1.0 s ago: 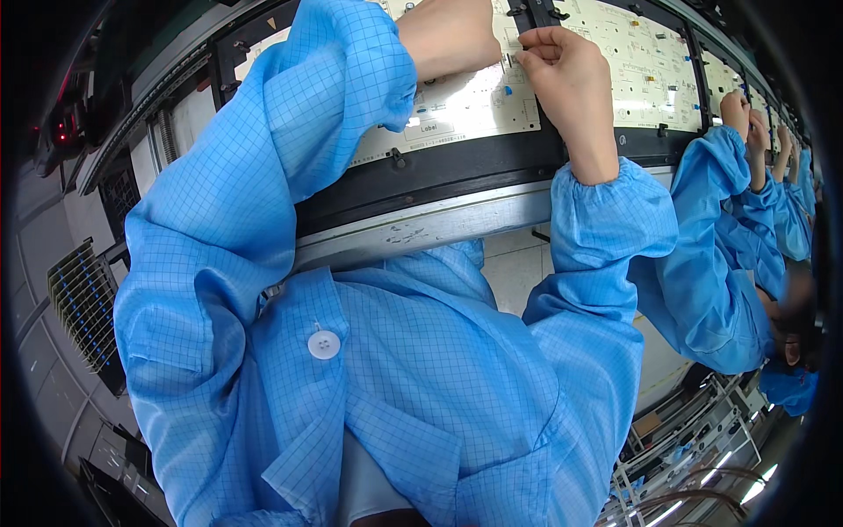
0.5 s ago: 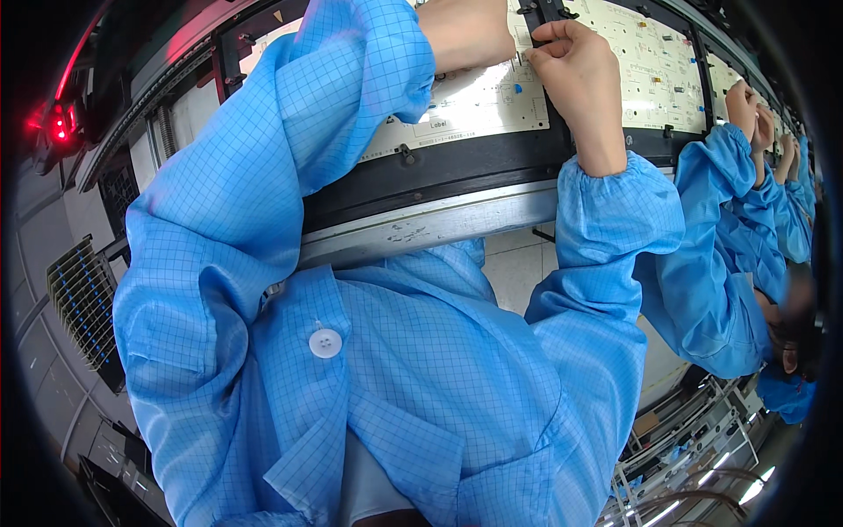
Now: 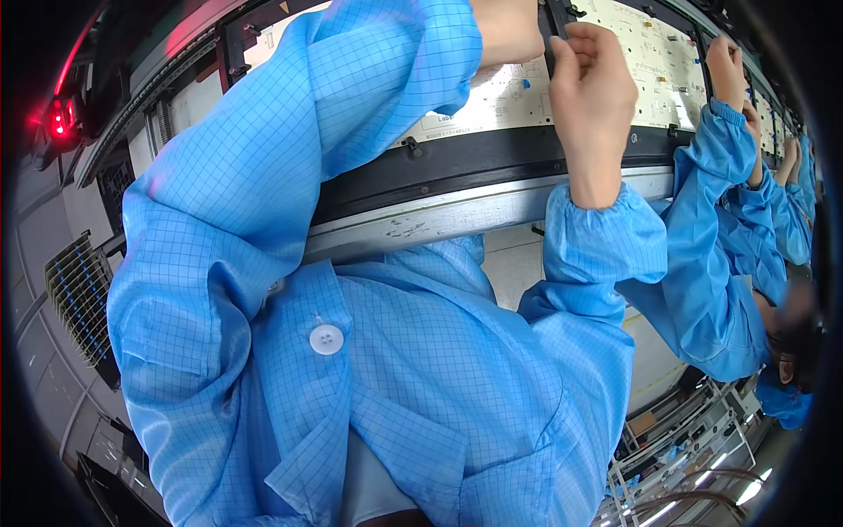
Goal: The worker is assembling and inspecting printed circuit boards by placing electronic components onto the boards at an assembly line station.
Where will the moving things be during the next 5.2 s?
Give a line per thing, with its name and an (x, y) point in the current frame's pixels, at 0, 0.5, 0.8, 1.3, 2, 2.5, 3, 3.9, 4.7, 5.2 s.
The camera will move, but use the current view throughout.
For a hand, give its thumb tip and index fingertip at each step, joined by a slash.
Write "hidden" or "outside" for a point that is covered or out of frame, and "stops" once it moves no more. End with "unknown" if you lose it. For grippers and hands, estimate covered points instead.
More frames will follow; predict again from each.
black PCB carrier tray: hidden hidden hidden hidden hidden (317, 454) (320, 460) (208, 222) (250, 127) (262, 109)
left hand: (519, 39)/(497, 30) (530, 37)/(510, 33) (509, 9)/(495, 10) (391, 49)/(390, 42) (168, 365)/(165, 354) (350, 491)/(370, 494) (361, 487)/(366, 486) (172, 408)/(181, 360) (129, 232)/(155, 236) (113, 344)/(113, 381)
right hand: (558, 43)/(565, 34) (581, 80)/(583, 68) (461, 101)/(462, 90) (482, 84)/(478, 72) unknown

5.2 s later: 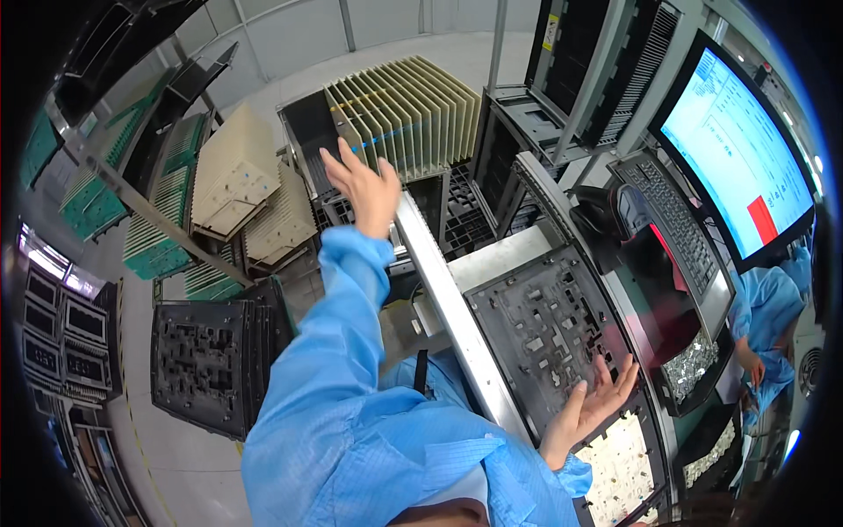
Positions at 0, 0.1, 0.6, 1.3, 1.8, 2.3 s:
black PCB carrier tray: (551, 336) (554, 335) (531, 354) stops
cream circuit board with green underside: (344, 136) (348, 128) (323, 158) (595, 339) (569, 354) (566, 356)
left hand: (381, 162)/(341, 141) (375, 152)/(344, 128) (371, 212)/(322, 181) (574, 251)/(587, 226) (546, 275)/(565, 253) (536, 305)/(556, 298)
right hand: (590, 380)/(638, 363) (577, 379)/(625, 355) (469, 308)/(487, 254) (630, 392)/(657, 375) (608, 403)/(637, 380) (618, 413)/(628, 397)

